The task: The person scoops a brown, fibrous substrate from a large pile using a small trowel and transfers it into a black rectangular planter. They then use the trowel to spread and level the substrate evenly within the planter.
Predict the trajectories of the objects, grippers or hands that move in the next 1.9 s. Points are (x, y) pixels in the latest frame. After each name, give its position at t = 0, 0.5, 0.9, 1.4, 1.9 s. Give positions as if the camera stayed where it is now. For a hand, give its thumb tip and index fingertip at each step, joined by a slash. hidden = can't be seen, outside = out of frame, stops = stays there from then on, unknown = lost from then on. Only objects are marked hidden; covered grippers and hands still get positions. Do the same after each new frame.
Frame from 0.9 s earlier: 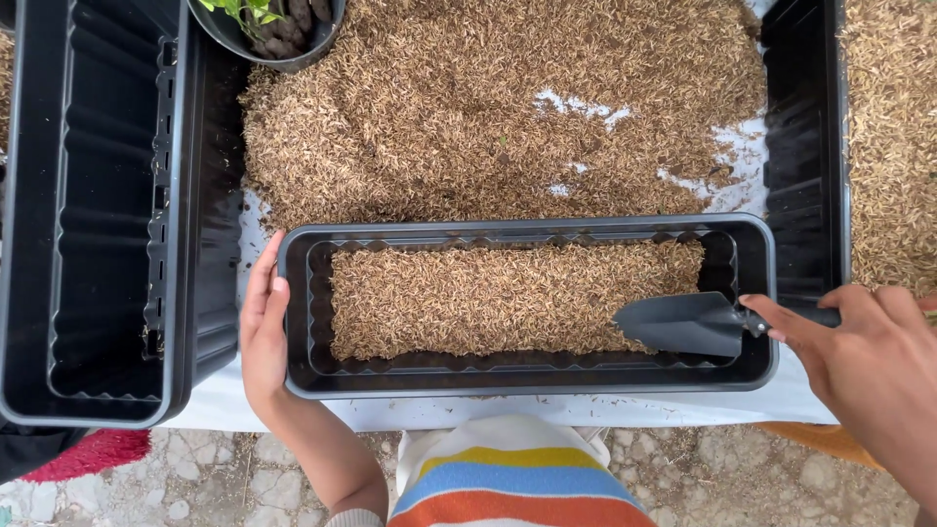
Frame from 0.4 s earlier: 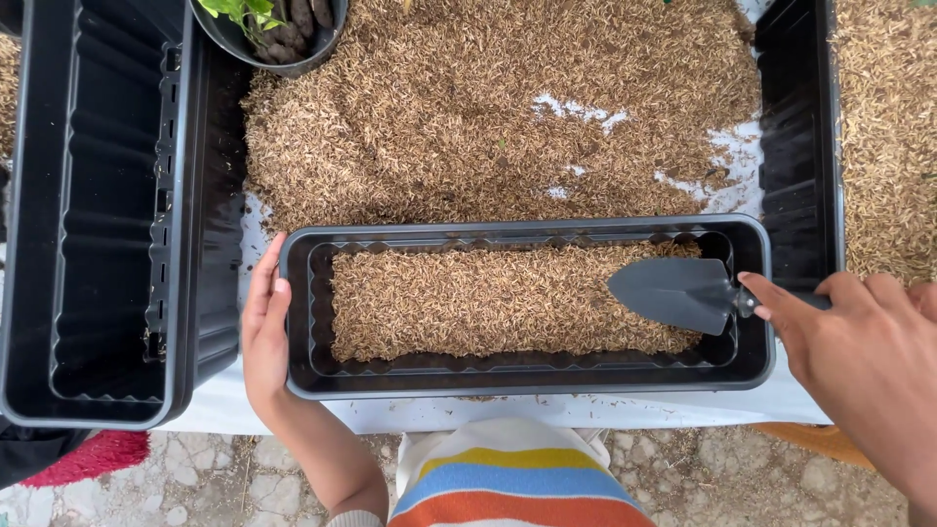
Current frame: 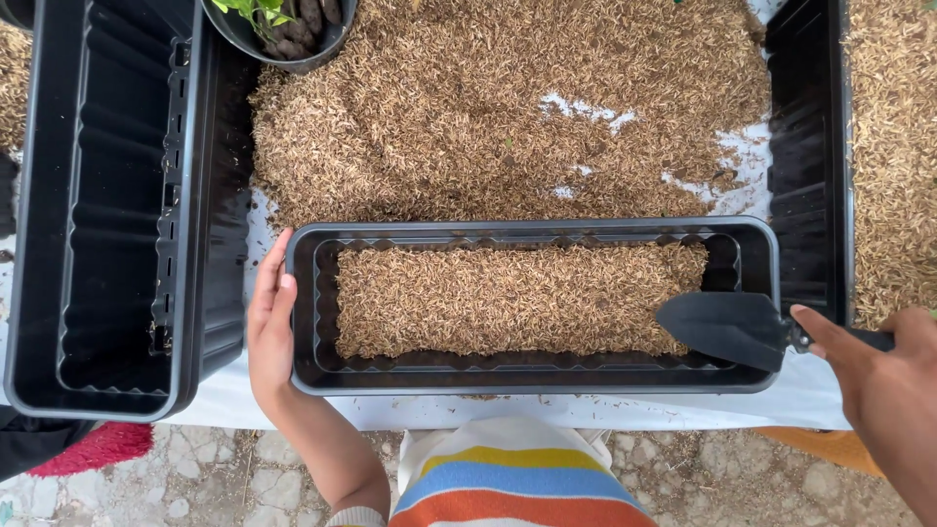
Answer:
small black garden trowel: (747, 329) (754, 279) (768, 295) (769, 304) (787, 133)
right hand: (834, 353)/(814, 302) (829, 309)/(808, 256) (866, 335)/(801, 269) (879, 354)/(810, 282) (841, 146)/(878, 151)

